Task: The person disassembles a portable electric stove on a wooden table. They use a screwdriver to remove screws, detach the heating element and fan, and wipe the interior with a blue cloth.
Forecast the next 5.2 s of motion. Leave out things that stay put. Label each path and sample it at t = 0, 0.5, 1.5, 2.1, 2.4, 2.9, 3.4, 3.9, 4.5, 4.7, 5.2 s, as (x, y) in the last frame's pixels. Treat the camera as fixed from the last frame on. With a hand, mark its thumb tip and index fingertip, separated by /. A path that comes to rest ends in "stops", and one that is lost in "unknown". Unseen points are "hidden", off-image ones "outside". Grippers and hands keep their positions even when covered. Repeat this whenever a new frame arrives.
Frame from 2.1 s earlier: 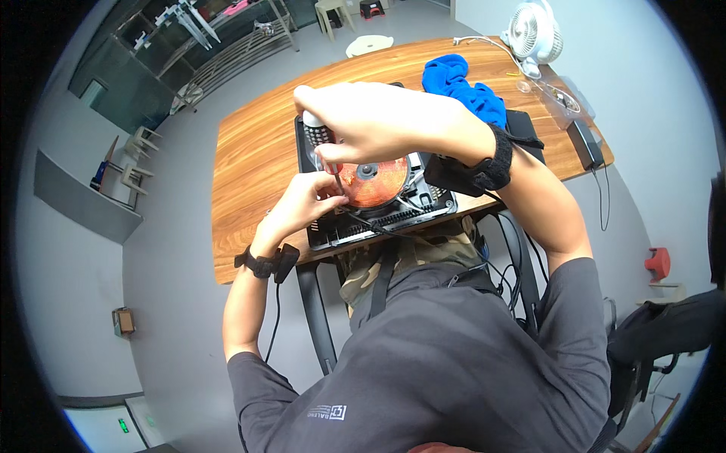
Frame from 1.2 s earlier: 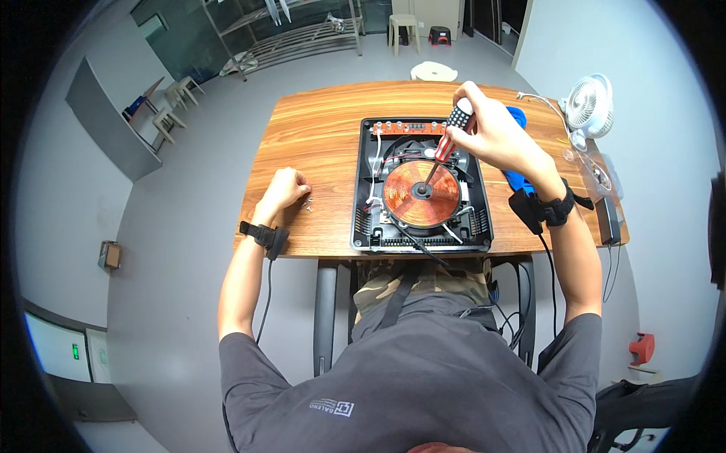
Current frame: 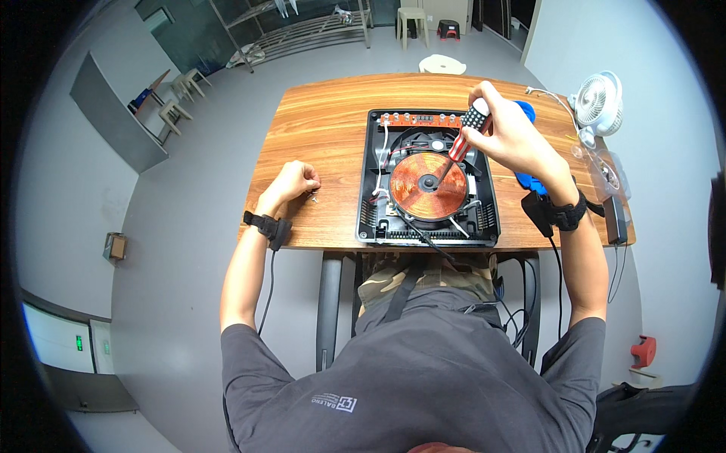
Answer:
red and black handled screwdriver: (462, 143) (467, 142) (517, 175) (505, 189) (505, 192) (511, 197) stops
round copper heating coil: (428, 185) (428, 185) (428, 185) (429, 185) (429, 185) (429, 184) (430, 185) (435, 168) (436, 152) stops
left hand: (318, 184)/(316, 184) (321, 173)/(318, 173) (383, 169)/(379, 162) (394, 179)/(389, 173) (394, 182)/(387, 172) (392, 182)/(386, 168) (392, 184)/(387, 169) (392, 169)/(387, 152) (395, 152)/(394, 135) (397, 155)/(396, 137) (396, 156)/(394, 143)
right hand: (464, 130)/(473, 106) (468, 129)/(478, 107) (506, 150)/(517, 135) (492, 173)/(503, 155) (490, 174)/(502, 160) (465, 179)/(476, 178) (455, 181)/(472, 185) (456, 165)/(473, 182) (458, 152)/(473, 165) (458, 156)/(475, 168) (459, 158)/(474, 165)

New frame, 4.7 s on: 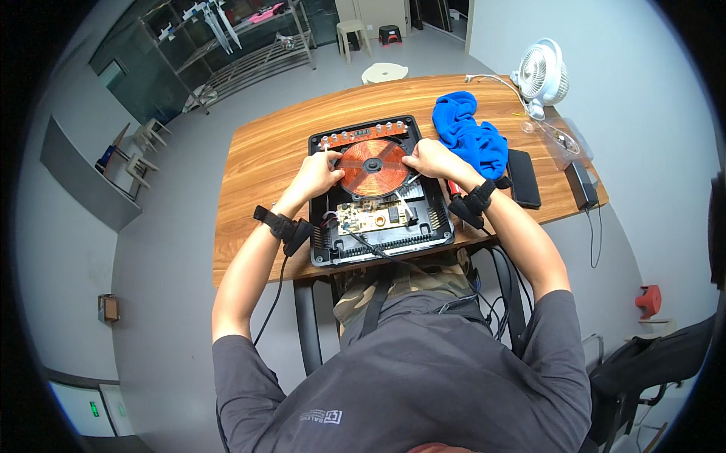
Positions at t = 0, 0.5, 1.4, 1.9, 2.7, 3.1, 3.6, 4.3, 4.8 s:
red and black handled screwdriver: (454, 189) (454, 189) (450, 184) (453, 184) (317, 157) (308, 180) (313, 179) (325, 186) (335, 186)
left hand: (343, 174)/(339, 157) (342, 175)/(338, 163) (334, 214)/(335, 207) (335, 213)/(337, 208) (341, 191)/(342, 179) (334, 199)/(335, 191) (339, 199)/(337, 191) (324, 191)/(326, 183) (328, 185)/(321, 175)
right hand: (404, 161)/(423, 168) (405, 163)/(422, 166) (441, 159)/(461, 158) (444, 164)/(456, 153) (314, 141)/(321, 113) (309, 176)/(311, 147) (314, 174)/(316, 148) (305, 170)/(322, 157) (302, 171)/(314, 162)

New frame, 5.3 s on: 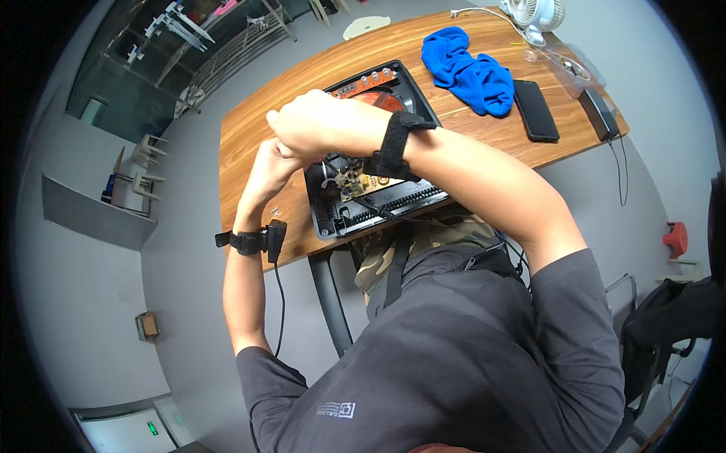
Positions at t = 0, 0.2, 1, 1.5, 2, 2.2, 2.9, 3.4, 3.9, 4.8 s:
red and black handled screwdriver: hidden hidden hidden (320, 166) (296, 150) (305, 149) (308, 156) (294, 145) (297, 141) (308, 149)
left hand: (315, 155)/(314, 155) (315, 151)/(310, 154) (314, 150)/(309, 146) (317, 152)/(314, 157) (314, 157)/(316, 152) (330, 150)/(318, 147) (325, 154)/(312, 148) (325, 156)/(313, 150) (319, 154)/(310, 144) (325, 166)/(322, 161)
right hand: (293, 144)/(300, 140) (282, 145)/(295, 134) (292, 143)/(297, 135) (281, 144)/(288, 123) (287, 152)/(288, 135) (285, 137)/(302, 129) (288, 145)/(292, 128) (287, 147)/(289, 123) (291, 142)/(289, 116) (294, 141)/(294, 112)

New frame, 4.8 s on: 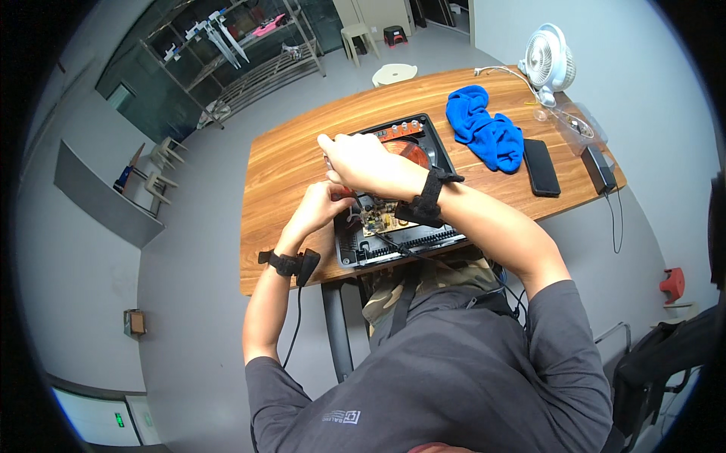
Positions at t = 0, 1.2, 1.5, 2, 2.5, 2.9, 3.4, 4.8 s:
red and black handled screwdriver: (339, 185) (340, 175) (344, 170) (349, 167) (351, 168) (349, 175) (350, 182) (349, 198)
left hand: (351, 202)/(348, 198) (351, 201)/(348, 194) (353, 209)/(353, 205) (358, 209)/(354, 205) (358, 203)/(353, 201) (307, 213)/(304, 212) (309, 222)/(307, 224) (357, 218)/(343, 209)
right hand: (330, 175)/(333, 150) (327, 165)/(331, 139) (334, 164)/(338, 136) (336, 161)/(343, 133) (339, 162)/(348, 135) (334, 165)/(345, 137) (334, 171)/(344, 139) (337, 208)/(340, 184)

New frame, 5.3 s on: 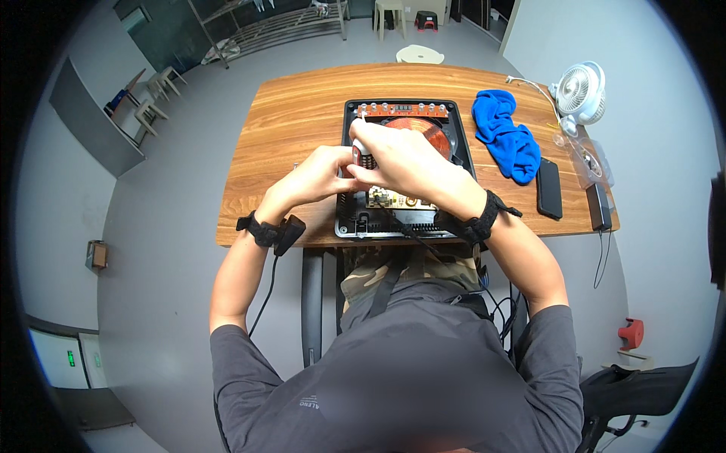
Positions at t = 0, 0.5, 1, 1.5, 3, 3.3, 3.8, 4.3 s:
red and black handled screwdriver: (365, 163) (360, 161) (354, 165) (349, 168) (338, 177) (333, 178) (336, 175) (336, 170)
left hand: (365, 188)/(352, 174) (368, 191)/(360, 169) (363, 185)/(356, 172) (366, 181)/(359, 173) (356, 182)/(351, 168) (352, 188)/(349, 176) (357, 180)/(350, 170) (348, 183)/(348, 174)
right hand: (350, 171)/(362, 144) (346, 164)/(361, 142) (348, 172)/(353, 152) (346, 155)/(361, 144) (340, 159)/(352, 149) (333, 171)/(336, 150) (340, 161)/(345, 146) (335, 164)/(348, 155)

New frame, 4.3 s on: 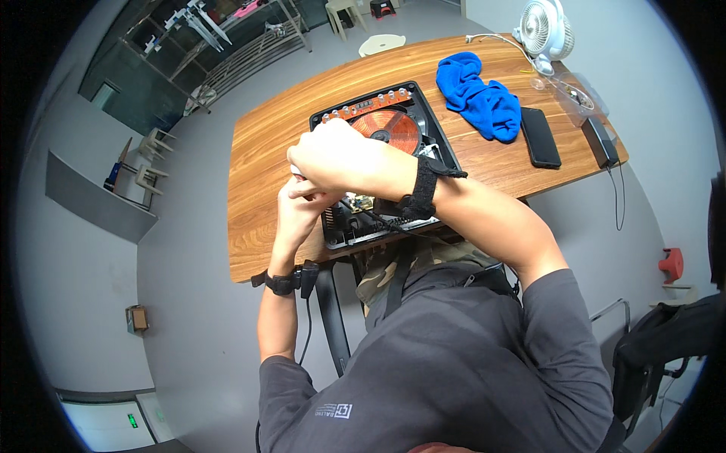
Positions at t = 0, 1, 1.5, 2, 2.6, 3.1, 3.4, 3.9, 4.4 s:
red and black handled screwdriver: (311, 187) (320, 185) (314, 182) (313, 183) (316, 188) (326, 179) (328, 179) (333, 171) (341, 164)
left hand: (329, 194)/(327, 186) (337, 196)/(334, 184) (339, 195)/(332, 181) (340, 190)/(333, 181) (343, 193)/(341, 189) (337, 193)/(334, 185) (342, 196)/(336, 184) (348, 216)/(346, 207) (354, 210)/(351, 205)
right hand: (305, 183)/(316, 170) (319, 182)/(313, 155) (314, 185)/(311, 162) (308, 184)/(304, 158) (304, 182)/(306, 151) (316, 176)/(312, 142) (318, 174)/(314, 143) (317, 164)/(319, 130) (327, 156)/(328, 122)

